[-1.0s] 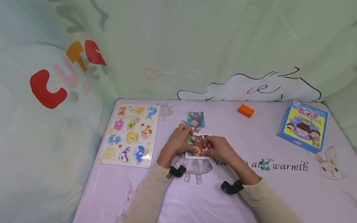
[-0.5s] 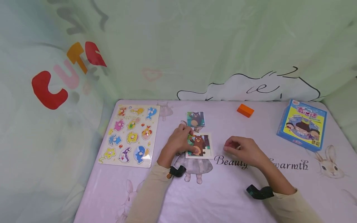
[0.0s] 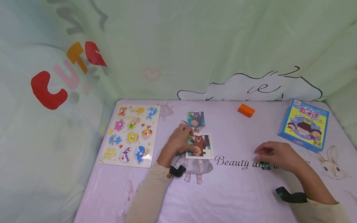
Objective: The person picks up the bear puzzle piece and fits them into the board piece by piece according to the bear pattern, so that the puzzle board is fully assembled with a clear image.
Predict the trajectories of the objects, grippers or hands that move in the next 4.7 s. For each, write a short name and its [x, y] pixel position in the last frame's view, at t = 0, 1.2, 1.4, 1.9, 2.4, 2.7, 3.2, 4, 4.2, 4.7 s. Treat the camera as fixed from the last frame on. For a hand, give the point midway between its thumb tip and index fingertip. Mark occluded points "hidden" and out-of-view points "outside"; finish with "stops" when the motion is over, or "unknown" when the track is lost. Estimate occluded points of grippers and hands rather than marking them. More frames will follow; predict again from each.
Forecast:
small teal jigsaw piece: [266, 165] [266, 166] [263, 164] [242, 155] [219, 151] [211, 151] [208, 150] stops
right hand: [261, 155] [268, 159] [267, 158] [249, 151] [229, 149] [221, 148] stops

